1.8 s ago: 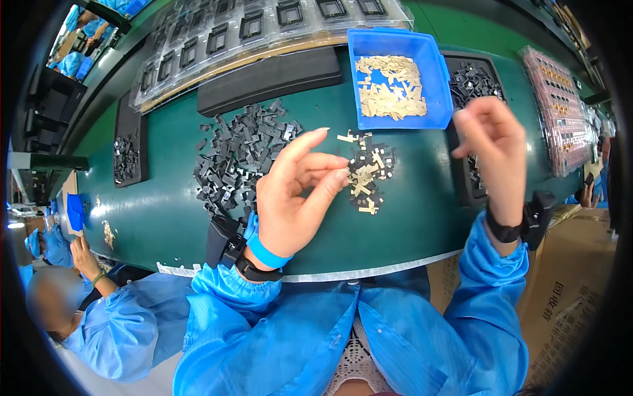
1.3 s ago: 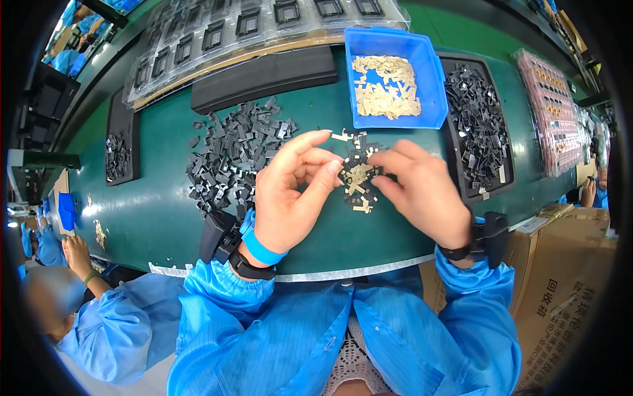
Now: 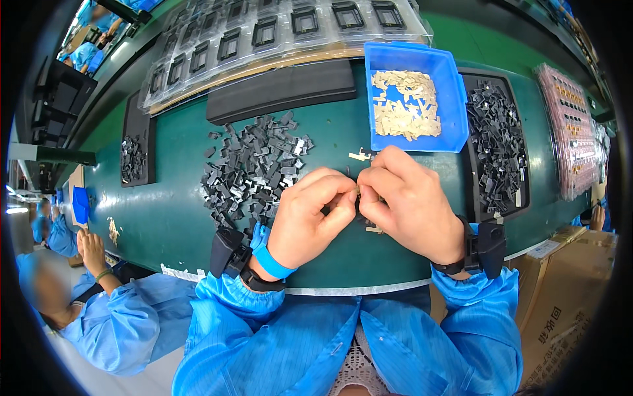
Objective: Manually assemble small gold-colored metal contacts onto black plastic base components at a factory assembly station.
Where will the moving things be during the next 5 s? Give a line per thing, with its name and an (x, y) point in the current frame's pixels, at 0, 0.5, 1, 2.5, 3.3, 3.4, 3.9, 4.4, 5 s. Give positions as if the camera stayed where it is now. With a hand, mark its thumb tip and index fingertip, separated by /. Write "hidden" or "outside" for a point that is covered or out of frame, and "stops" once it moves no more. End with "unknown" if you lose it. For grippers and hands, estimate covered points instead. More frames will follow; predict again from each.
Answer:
small gold and black flexible contact: (358, 190) (359, 192) (355, 183) (369, 197) (372, 209) (372, 207) (412, 113) (430, 98) (415, 111)
beige backing paper strip: hidden (361, 190) (411, 110) hidden hidden hidden hidden hidden hidden
left hand: (351, 198)/(351, 190) (352, 199)/(353, 192) (345, 188)/(350, 191) (358, 201)/(366, 216) (358, 213)/(354, 205) (356, 210)/(351, 204) (363, 149)/(354, 148) (343, 133)/(342, 121) (298, 227)/(294, 216)
right hand: (364, 195)/(371, 187) (367, 194)/(372, 189) (422, 121)/(423, 115) (368, 191)/(369, 185) (363, 200)/(370, 197) (367, 198)/(373, 195) (408, 127)/(409, 128) (425, 109)/(422, 110) (417, 115)/(417, 116)

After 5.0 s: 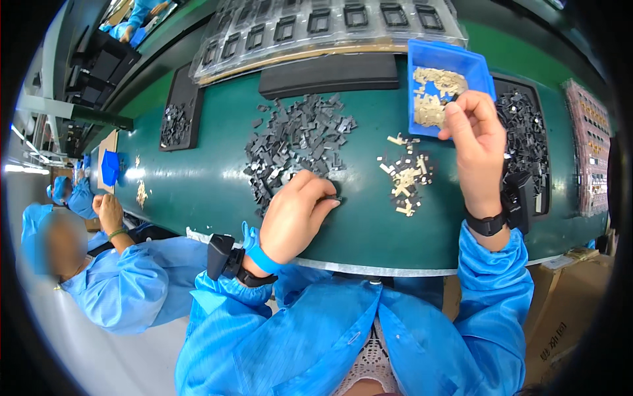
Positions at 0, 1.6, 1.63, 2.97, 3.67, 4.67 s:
small gold and black flexible contact: (448, 103) (400, 148) (400, 149) (392, 155) (388, 159) (399, 157)
small black plastic base: (336, 198) (385, 151) (385, 152) (385, 156) (386, 161) (391, 162)
left hand: (331, 203)/(330, 192) (375, 154)/(379, 147) (375, 155)/(380, 148) (376, 159)/(381, 152) (377, 162)/(381, 154) (374, 158)/(386, 152)
right hand: (450, 107)/(450, 108) (402, 157)/(410, 156) (403, 157)/(410, 156) (399, 160)/(406, 157) (396, 163)/(406, 158) (398, 167)/(401, 174)

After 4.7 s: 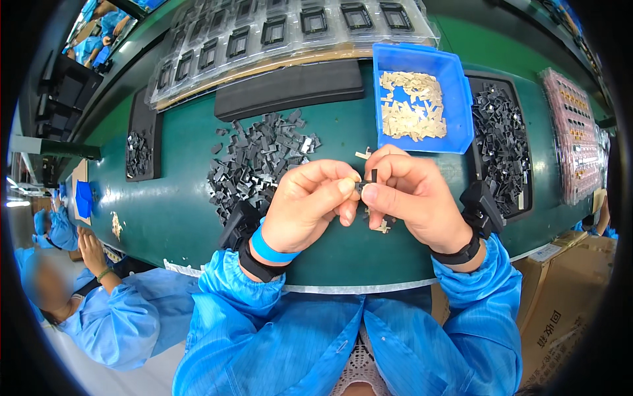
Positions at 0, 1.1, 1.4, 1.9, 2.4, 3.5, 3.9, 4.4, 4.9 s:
small gold and black flexible contact: (370, 179) (363, 169) (362, 166) (363, 180) (366, 187) hidden hidden hidden hidden
small gold and black flexible contact: hidden hidden hidden hidden hidden (375, 207) (377, 198) (368, 187) (369, 187)
beige backing paper strip: hidden hidden hidden hidden hidden hidden hidden (368, 186) (397, 152)
left hand: (342, 182)/(355, 175) (346, 186)/(360, 172) (346, 185)/(359, 169) (348, 188)/(358, 172) (351, 195)/(354, 177) (346, 174)/(345, 144) (357, 186)/(359, 167) (361, 193)/(364, 192) (361, 197)/(361, 188)
right hand: (368, 192)/(373, 198) (368, 182)/(368, 187) (361, 185)/(369, 183) (373, 181)/(369, 189) (371, 175)/(367, 188) (383, 211)/(389, 206) (385, 206)/(392, 202) (378, 188)/(385, 182) (381, 191)/(377, 182)

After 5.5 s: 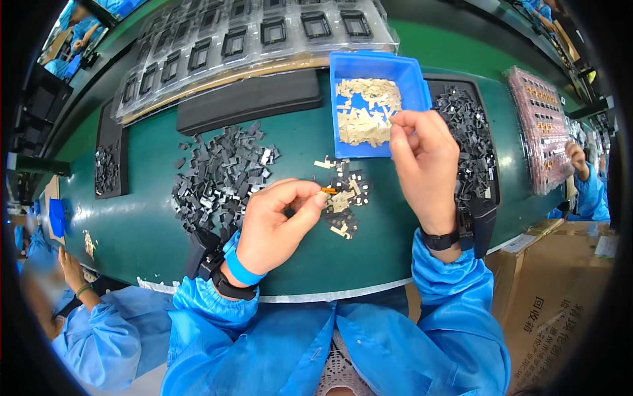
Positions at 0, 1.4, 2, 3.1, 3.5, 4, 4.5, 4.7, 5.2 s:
small gold and black flexible contact: (327, 191) hidden hidden (328, 221) (336, 226) (346, 228) (345, 222) (348, 188) (335, 210)
left hand: (317, 201)/(320, 199) (348, 179)/(346, 184) (349, 177)/(350, 179) (316, 216)/(323, 231) (319, 223)/(330, 235) (337, 232)/(331, 219) (334, 227)/(325, 220) (317, 209)/(313, 196) (332, 216)/(329, 215)
right hand: (398, 130)/(397, 124) (383, 143)/(378, 132) (385, 140)/(381, 133) (332, 219)/(329, 207) (332, 226)/(329, 213) (333, 224)/(341, 217) (336, 218)/(344, 212) (348, 193)/(354, 189) (340, 211)/(345, 205)

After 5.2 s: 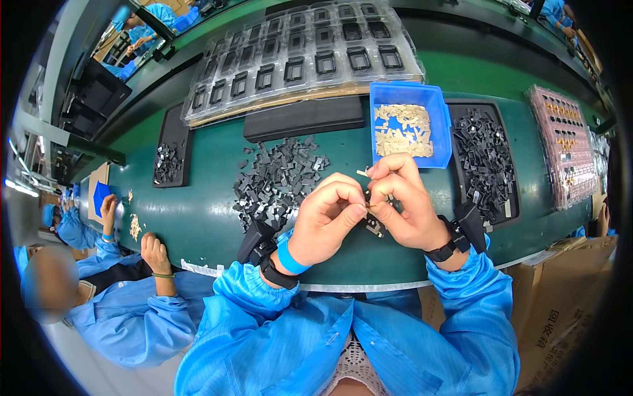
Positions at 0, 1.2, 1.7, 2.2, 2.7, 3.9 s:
small gold and black flexible contact: (368, 206) (425, 135) (413, 148) (370, 180) (360, 196) (423, 126)
small black plastic base: hidden (306, 247) (352, 187) (366, 191) hidden hidden
left hand: (365, 211)/(363, 209) (307, 254)/(300, 240) (349, 190)/(348, 184) (361, 192)/(358, 160) (356, 187)/(361, 176) (376, 171)/(364, 156)
right hand: (371, 206)/(376, 201) (423, 141)/(422, 139) (409, 154)/(411, 151) (372, 197)/(375, 174) (368, 203)/(366, 192) (419, 141)/(423, 129)

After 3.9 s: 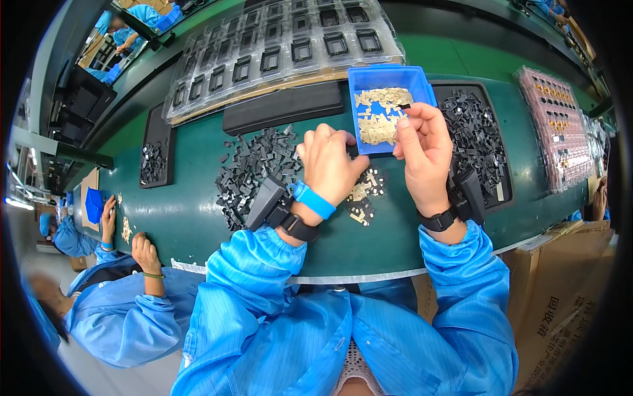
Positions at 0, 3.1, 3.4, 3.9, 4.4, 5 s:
small gold and black flexible contact: (405, 107) (351, 176) stops
left hand: (360, 157)/(346, 143) (334, 186)/(335, 174) stops
right hand: (402, 123)/(405, 110) (357, 181)/(363, 179) stops

